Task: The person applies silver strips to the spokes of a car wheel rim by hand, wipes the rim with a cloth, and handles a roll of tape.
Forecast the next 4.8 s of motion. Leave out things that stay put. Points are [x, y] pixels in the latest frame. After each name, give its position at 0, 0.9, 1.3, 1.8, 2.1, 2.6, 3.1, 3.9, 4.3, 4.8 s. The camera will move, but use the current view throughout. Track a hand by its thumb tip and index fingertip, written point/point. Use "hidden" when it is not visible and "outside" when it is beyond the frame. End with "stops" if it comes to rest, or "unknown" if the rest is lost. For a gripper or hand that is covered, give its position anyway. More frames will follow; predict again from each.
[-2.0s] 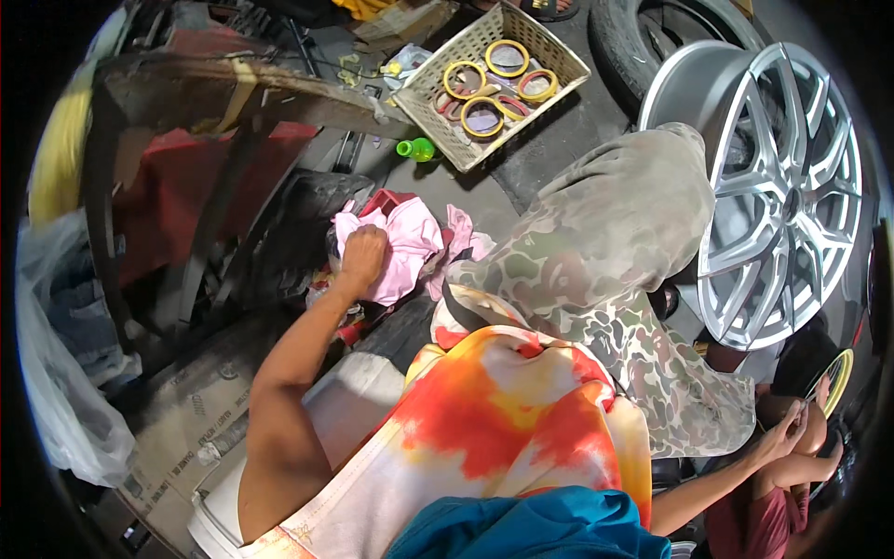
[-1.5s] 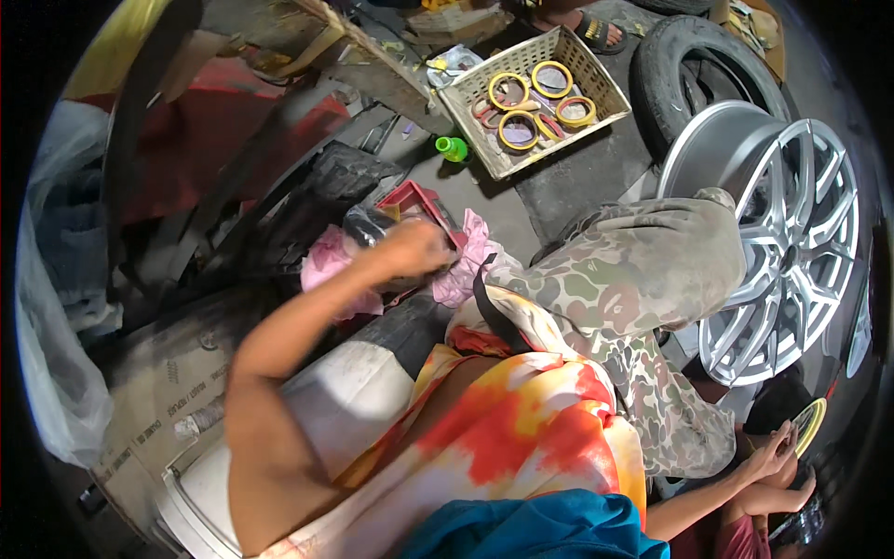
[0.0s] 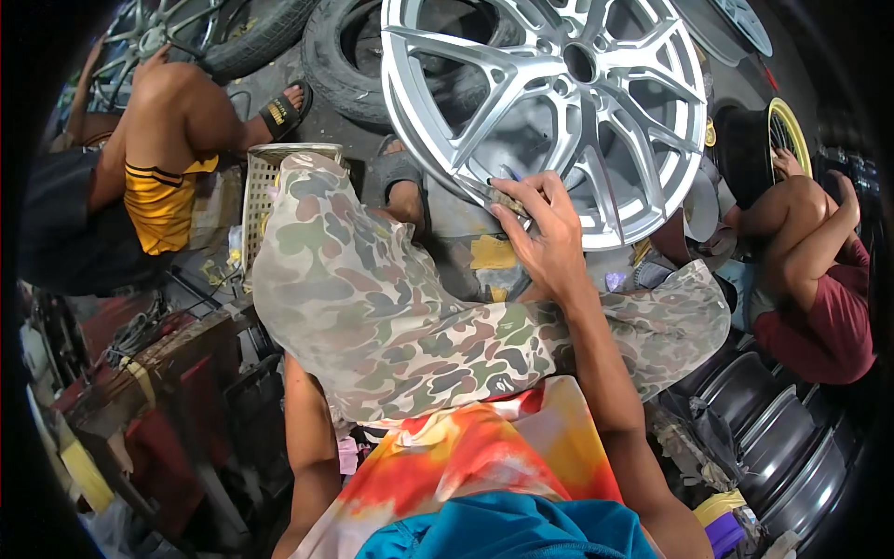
light pink wiping cloth: hidden [220, 218] [308, 168] [474, 256] [419, 234] [414, 233] [434, 252] stops
small knife with wrapped handle: [504, 201] [522, 181] [558, 168] [555, 183] [545, 200] [513, 189] [507, 182] stops
left hand: [324, 263]/[325, 268] [173, 218]/[194, 230] [218, 97]/[248, 118] [438, 239]/[445, 244] [386, 253]/[385, 251] [410, 246]/[397, 258] [417, 248]/[401, 257] unknown
right hand: [500, 207]/[499, 181] [517, 187]/[509, 160] [557, 173]/[551, 152] [545, 190]/[548, 163] [536, 208]/[535, 179] [508, 194]/[510, 168] stops

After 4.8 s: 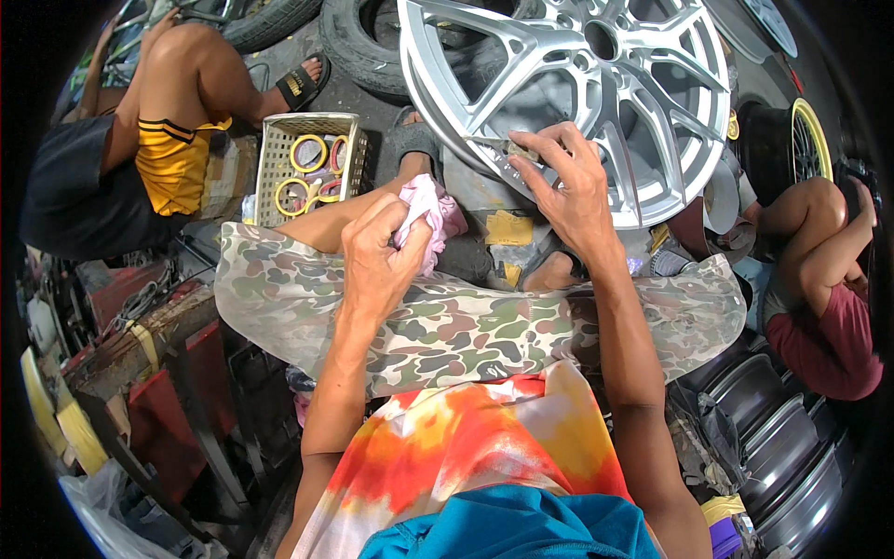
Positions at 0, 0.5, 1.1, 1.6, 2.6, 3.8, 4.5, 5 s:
light pink wiping cloth: [430, 217] [431, 218] [430, 217] [429, 217] [429, 218] [436, 249] [390, 243] [450, 246]
small knife with wrapped handle: [514, 148] [515, 149] [518, 147] [517, 146] [512, 148] [494, 288] [525, 261] [546, 272]
left hand: [415, 215]/[401, 224] [417, 216]/[400, 224] [419, 215]/[401, 224] [419, 214]/[402, 224] [417, 215]/[400, 225] [370, 250]/[392, 238] [322, 263]/[326, 226] [353, 230]/[329, 210]
right hand: [517, 162]/[517, 136] [517, 163]/[517, 136] [520, 161]/[520, 135] [520, 159]/[521, 135] [517, 162]/[516, 136] [467, 288]/[473, 275] [471, 288]/[507, 250] [517, 271]/[517, 254]

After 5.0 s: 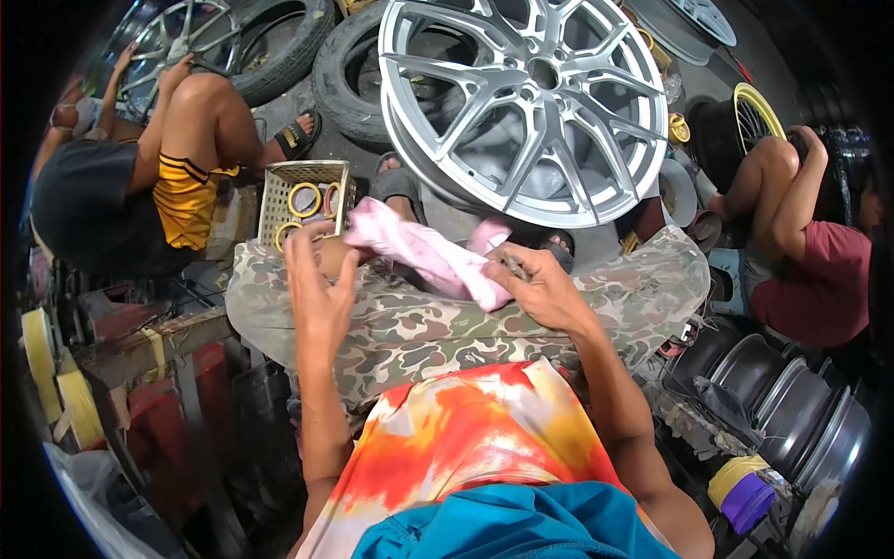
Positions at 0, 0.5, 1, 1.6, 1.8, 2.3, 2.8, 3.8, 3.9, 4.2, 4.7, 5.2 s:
light pink wiping cloth: [427, 252] [464, 246] [482, 270] [474, 209] [456, 196] [448, 193] [455, 194] [453, 194] [450, 192] [447, 193] stops
small knife with wrapped handle: [513, 267] [514, 235] [523, 238] [503, 208] [473, 203] [456, 202] [479, 188] [478, 183] [466, 181] [472, 180] [462, 179] [455, 183]
left hand: [347, 244]/[327, 227] [450, 277]/[450, 270] [460, 270]/[451, 265] [476, 227]/[483, 228] [469, 226]/[480, 221] [463, 228]/[477, 223] [476, 235]/[485, 216] [478, 235]/[480, 205] stops
right hand: [486, 267]/[486, 257] [483, 225]/[492, 228] [480, 250]/[478, 246] [467, 204]/[473, 175] [464, 204]/[450, 168] [458, 210]/[443, 168] [463, 191]/[460, 167] [463, 183]/[457, 161] [457, 187]/[450, 160] [459, 184]/[450, 160] [457, 184]/[447, 159] [457, 189]/[443, 162]

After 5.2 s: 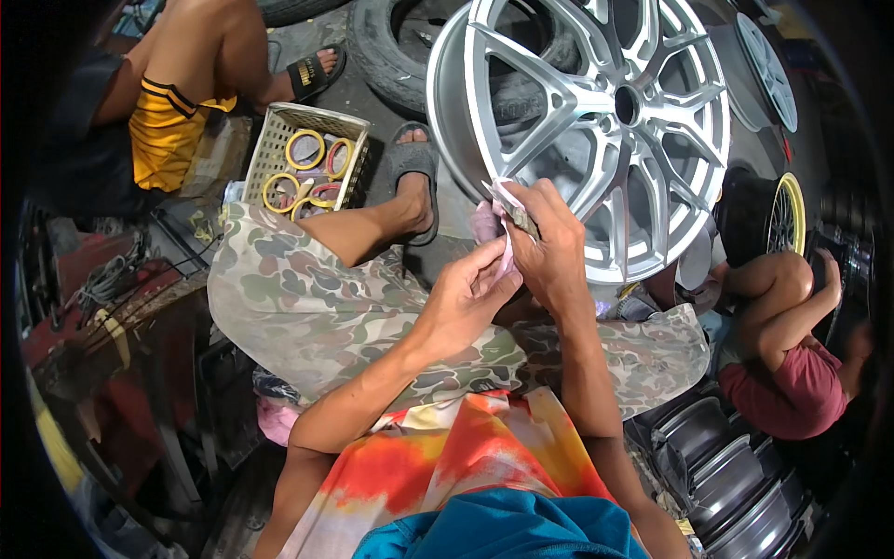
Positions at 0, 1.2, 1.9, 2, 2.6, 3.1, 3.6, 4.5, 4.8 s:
light pink wiping cloth: [496, 222] [499, 226] [516, 290] [516, 296] [480, 266] [513, 255] [502, 238] stops
small knife with wrapped handle: [514, 211] [523, 210] [576, 284] [582, 281] [554, 317] [542, 272] [504, 233] [509, 231] [513, 228]
left hand: [520, 277]/[526, 242] [522, 278]/[527, 237] [505, 282]/[514, 270] [506, 284]/[503, 284] [465, 223]/[483, 224] [509, 271]/[522, 257] [517, 260]/[531, 259] [524, 260]/[538, 257] [526, 259]/[541, 258]
right hand: [514, 217]/[509, 183] [511, 212]/[513, 179] [535, 284]/[528, 274] [540, 281]/[541, 288] [508, 318]/[509, 304] [509, 257]/[520, 232] [515, 236]/[511, 194] [517, 234]/[510, 187] [517, 231]/[511, 185]

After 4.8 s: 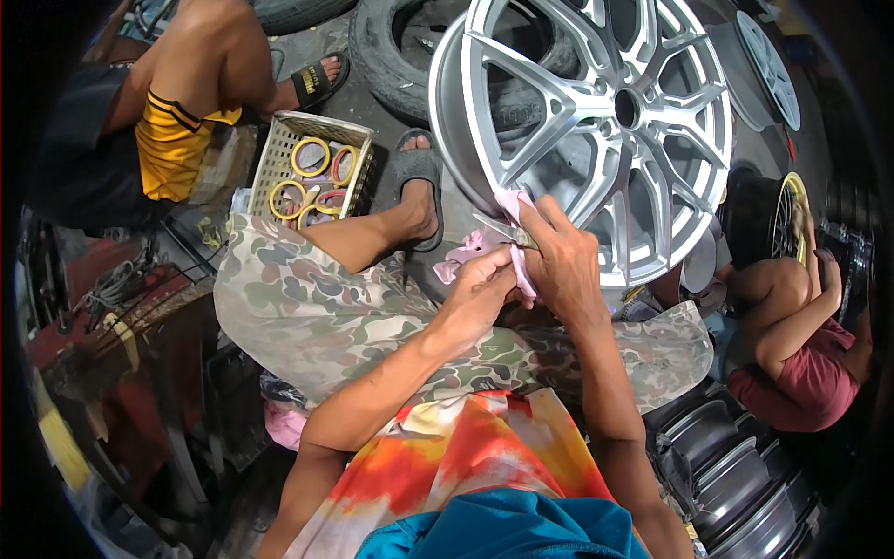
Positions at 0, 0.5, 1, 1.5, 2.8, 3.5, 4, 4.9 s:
light pink wiping cloth: [503, 243] [506, 242] [506, 242] [508, 242] [504, 246] [512, 261] [465, 284] [467, 285]
small knife with wrapped handle: [511, 233] [517, 231] [519, 230] [525, 231] [511, 231] [566, 264] [540, 213] [523, 211]
left hand: [525, 264]/[540, 263] [526, 262]/[543, 261] [528, 260]/[545, 262] [533, 266]/[551, 266] [525, 262]/[540, 260] [493, 269]/[510, 265] [433, 264]/[454, 268] [442, 262]/[462, 259]
right hand: [515, 236]/[509, 191] [524, 234]/[512, 188] [521, 235]/[515, 189] [527, 237]/[523, 190] [521, 236]/[512, 193] [535, 258]/[545, 222] [535, 208]/[545, 205] [523, 207]/[535, 204]

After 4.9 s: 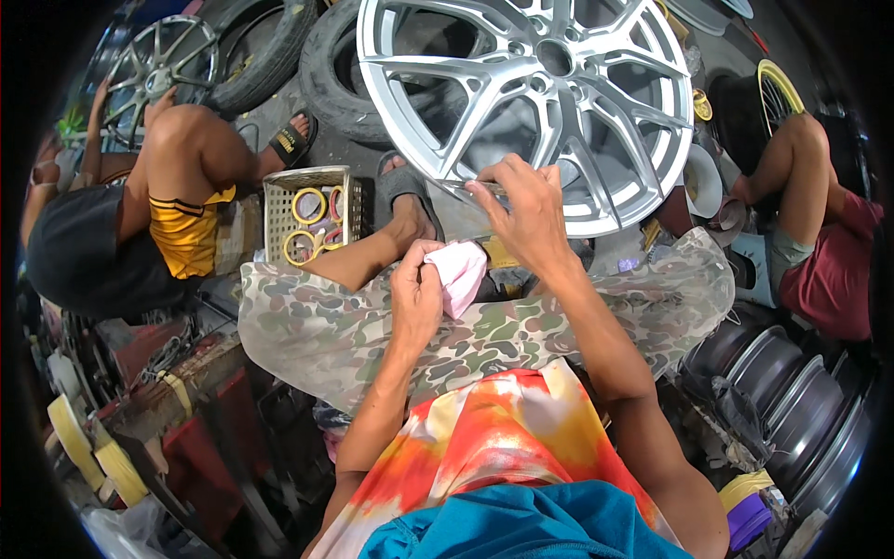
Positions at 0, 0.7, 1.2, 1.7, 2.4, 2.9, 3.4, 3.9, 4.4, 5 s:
light pink wiping cloth: [457, 274] [487, 236] [472, 222] [474, 222] [485, 224] [482, 228] [463, 299] [476, 271] [491, 258] [456, 247]
small knife with wrapped handle: [478, 189] [543, 225] [479, 218] [478, 213] [489, 210] [493, 214] [502, 320] [628, 268] [590, 180] [647, 121]
left hand: [427, 259]/[446, 252] [452, 252]/[470, 229] [482, 249]/[495, 231] [483, 250]/[499, 239] [493, 248]/[508, 236] [476, 246]/[494, 233] [423, 292]/[441, 286] [467, 284]/[457, 283] [488, 265]/[486, 251] [416, 211]/[409, 206]
right hand: [476, 185]/[487, 179] [491, 220]/[490, 220] [474, 204]/[460, 180] [476, 200]/[454, 176] [484, 198]/[466, 173] [492, 210]/[477, 184] [512, 328]/[507, 309] [622, 271]/[621, 255] [587, 174]/[586, 167] [650, 124]/[646, 129]

